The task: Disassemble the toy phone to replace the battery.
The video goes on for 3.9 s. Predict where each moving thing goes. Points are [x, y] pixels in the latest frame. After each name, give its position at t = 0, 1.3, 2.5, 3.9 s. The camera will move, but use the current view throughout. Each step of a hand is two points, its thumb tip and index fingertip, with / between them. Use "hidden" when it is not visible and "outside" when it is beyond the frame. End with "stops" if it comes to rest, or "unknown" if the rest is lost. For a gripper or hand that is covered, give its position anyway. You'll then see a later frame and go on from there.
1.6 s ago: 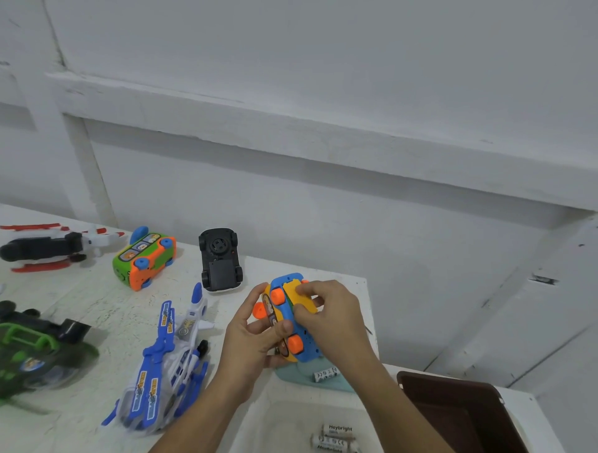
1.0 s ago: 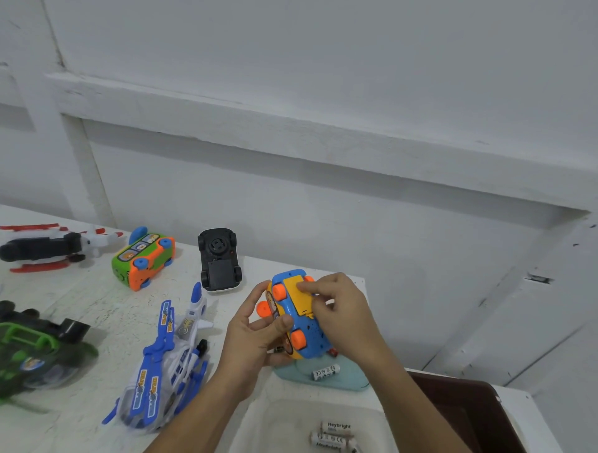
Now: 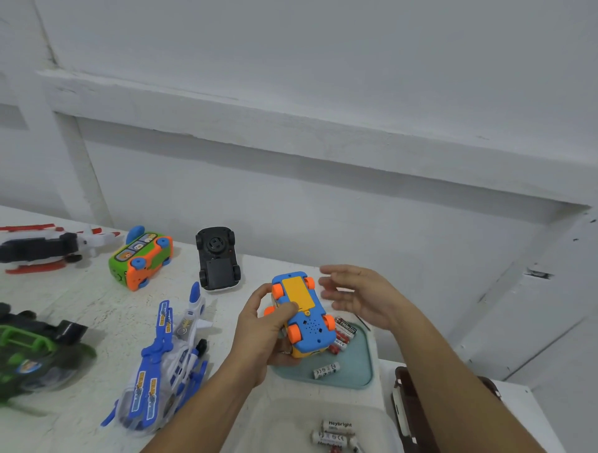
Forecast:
yellow and blue toy phone car: [302, 314] [298, 310] [307, 313] [311, 327]
red-handled screwdriver: [363, 323] [327, 249] [322, 263] [330, 283]
left hand: [297, 307]/[283, 285] [292, 295]/[279, 283] [301, 298]/[288, 287] [306, 312]/[292, 297]
right hand: [328, 280]/[319, 274] [320, 249]/[333, 212] [322, 236]/[333, 229] [333, 242]/[326, 237]

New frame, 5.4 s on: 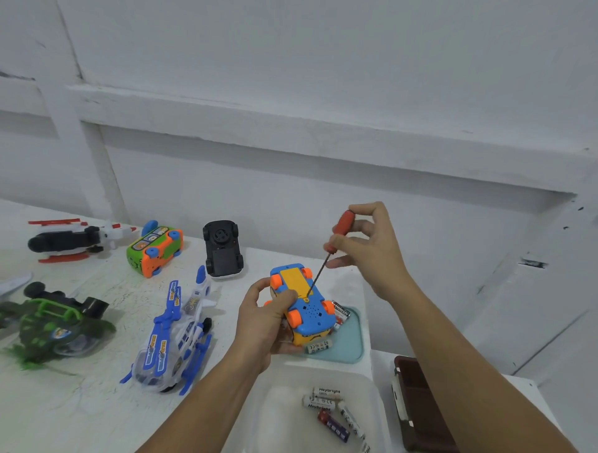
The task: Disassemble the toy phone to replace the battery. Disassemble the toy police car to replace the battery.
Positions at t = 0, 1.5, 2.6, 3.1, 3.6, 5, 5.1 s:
yellow and blue toy phone car: [301, 304] [288, 290] [258, 241] [271, 241] [279, 250] [265, 255] [265, 255]
red-handled screwdriver: [335, 240] [337, 296] hidden hidden [304, 279] stops
left hand: [295, 294]/[283, 280] [287, 281]/[273, 264] [253, 238]/[244, 222] [275, 236]/[273, 229] [285, 248]/[280, 242] [214, 257]/[203, 249] [214, 255]/[208, 247]
right hand: [332, 238]/[349, 212] [341, 290]/[351, 291] [287, 246]/[283, 235] [292, 237]/[281, 238] [293, 249]/[283, 254] [228, 249]/[234, 242] [225, 251]/[233, 242]

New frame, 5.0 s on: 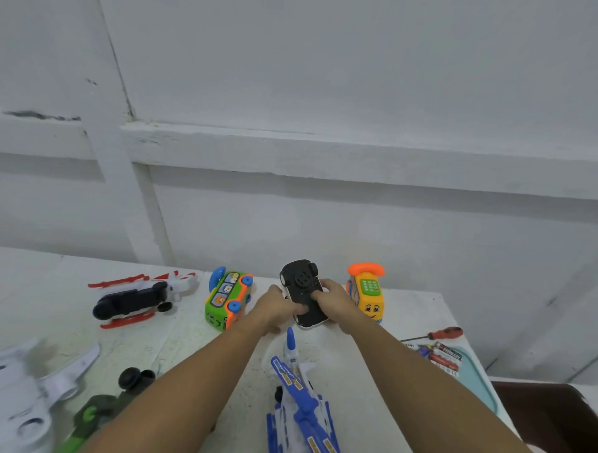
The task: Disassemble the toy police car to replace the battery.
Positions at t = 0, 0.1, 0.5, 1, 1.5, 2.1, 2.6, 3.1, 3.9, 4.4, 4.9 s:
red-handled screwdriver: [435, 335] [435, 335] [435, 335] [435, 335] [441, 338] [563, 253] [509, 280] [506, 277] [506, 274] [509, 275] [490, 271]
black and white toy police car: [305, 293] [304, 294] [329, 259] [393, 270] [403, 288] [398, 293] [399, 298] [399, 297] [402, 298] [403, 300] [406, 303]
black battery cover: [309, 309] [308, 311] [331, 279] [401, 289] [413, 308] [410, 315] [413, 321] [413, 321] [416, 321] [416, 323] [422, 324]
left hand: [303, 305]/[284, 295] [302, 303]/[288, 292] [325, 268]/[315, 251] [391, 281]/[380, 259] [407, 303]/[395, 279] [406, 309]/[385, 283] [405, 314]/[385, 287] [407, 314]/[380, 286] [407, 313]/[384, 286] [409, 314]/[384, 287] [412, 316]/[392, 291]
right hand: [314, 294]/[313, 283] [312, 296]/[313, 284] [336, 266]/[337, 252] [426, 265]/[415, 277] [437, 325]/[455, 330] [512, 219]/[538, 189] [455, 252]/[474, 220] [455, 249]/[475, 216] [462, 244]/[483, 213] [443, 255]/[463, 226] [426, 259]/[430, 221]

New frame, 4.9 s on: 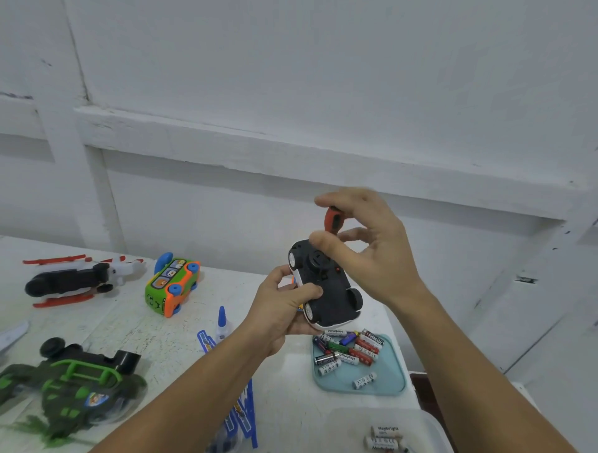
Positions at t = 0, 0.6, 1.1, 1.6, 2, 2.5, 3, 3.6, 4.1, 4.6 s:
red-handled screwdriver: [332, 227] [325, 234] [336, 236] [346, 241] [356, 238] [372, 243] [397, 250] [391, 243] [387, 249] [393, 255]
black and white toy police car: [324, 284] [319, 281] [322, 283] [331, 288] [335, 289] [338, 290] [338, 289] [346, 289] stops
black battery cover: [333, 301] [327, 297] [330, 300] [338, 305] [341, 306] [343, 306] [345, 304] [352, 303] stops
left hand: [322, 292]/[309, 271] [317, 289]/[302, 268] [319, 289]/[306, 270] [329, 296]/[316, 276] [333, 296]/[320, 276] [336, 296]/[323, 276] [335, 295]/[324, 278] [343, 294]/[331, 274] stops
right hand: [316, 231]/[317, 199] [322, 224]/[317, 194] [343, 225]/[326, 188] [341, 233]/[323, 197] [344, 238]/[331, 203] [349, 254]/[362, 196] [373, 254]/[409, 216] [370, 253]/[391, 211] [370, 259]/[385, 222] [371, 263]/[370, 257]

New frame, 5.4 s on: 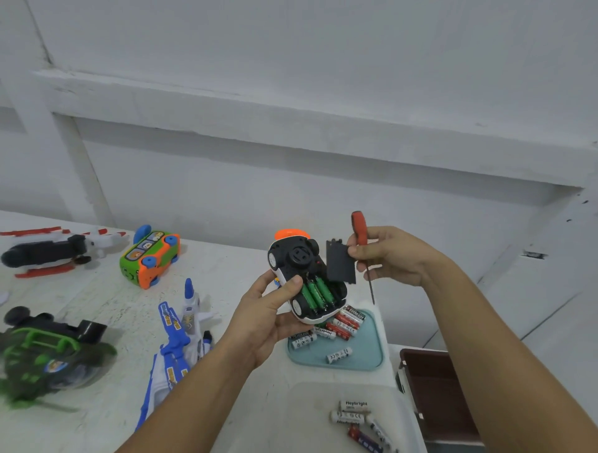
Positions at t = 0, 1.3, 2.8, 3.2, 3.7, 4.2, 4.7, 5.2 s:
red-handled screwdriver: [363, 243] [408, 375] outside outside [443, 438] [397, 430] [396, 405] [426, 394]
black and white toy police car: [306, 279] [315, 392] [300, 385] [295, 377] [311, 400] [315, 398] [324, 409] [314, 391]
black battery cover: [340, 262] [343, 294] stops
green AA battery: [325, 290] [334, 394] [349, 443] stops
green AA battery: [317, 294] [322, 397] [313, 385] [312, 373] outside stops
green AA battery: [309, 298] [310, 408] [302, 397] [299, 385] [306, 416] [313, 408] [319, 417] outside
left hand: [304, 282]/[292, 266] [298, 412]/[297, 358] [291, 390]/[282, 360] [283, 380]/[278, 354] [307, 406]/[294, 351] [301, 405]/[294, 363] [312, 418]/[305, 369] [306, 399]/[297, 348]
right hand: [347, 256]/[348, 251] [393, 363]/[375, 360] outside/[376, 438] outside/[367, 447] [430, 403]/[416, 409] [379, 403]/[365, 395] [376, 383]/[366, 381] [402, 375]/[399, 385]

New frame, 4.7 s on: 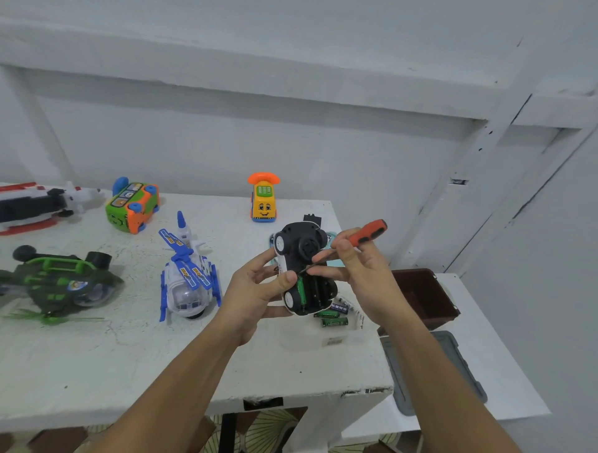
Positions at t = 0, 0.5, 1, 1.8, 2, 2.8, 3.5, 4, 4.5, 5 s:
red-handled screwdriver: [350, 242] [371, 245] [366, 233] [325, 202] [324, 202] [317, 201] stops
black and white toy police car: [305, 268] [297, 263] [284, 247] [288, 224] [286, 226] [285, 228] [283, 227] [284, 227] [283, 222] [284, 219]
green AA battery: [302, 290] [329, 324] stops
white AA battery: hidden hidden hidden [312, 262] [312, 262] [312, 262] [324, 219] [301, 237] [292, 241] [292, 242]
left hand: [297, 273]/[289, 247] [292, 268]/[281, 237] [276, 251]/[266, 234] [280, 230]/[270, 217] [280, 228]/[268, 219] [276, 232]/[272, 220] [274, 232]/[267, 219] [278, 233]/[272, 218] [280, 230]/[275, 214] [283, 227]/[278, 210]
right hand: [338, 237]/[332, 243] [356, 242]/[355, 252] [356, 226]/[354, 237] [320, 209]/[325, 211] [320, 208]/[329, 213] [321, 226]/[311, 230] [325, 218]/[324, 215] [311, 226]/[294, 229] [288, 233]/[288, 227] [295, 235]/[293, 235]

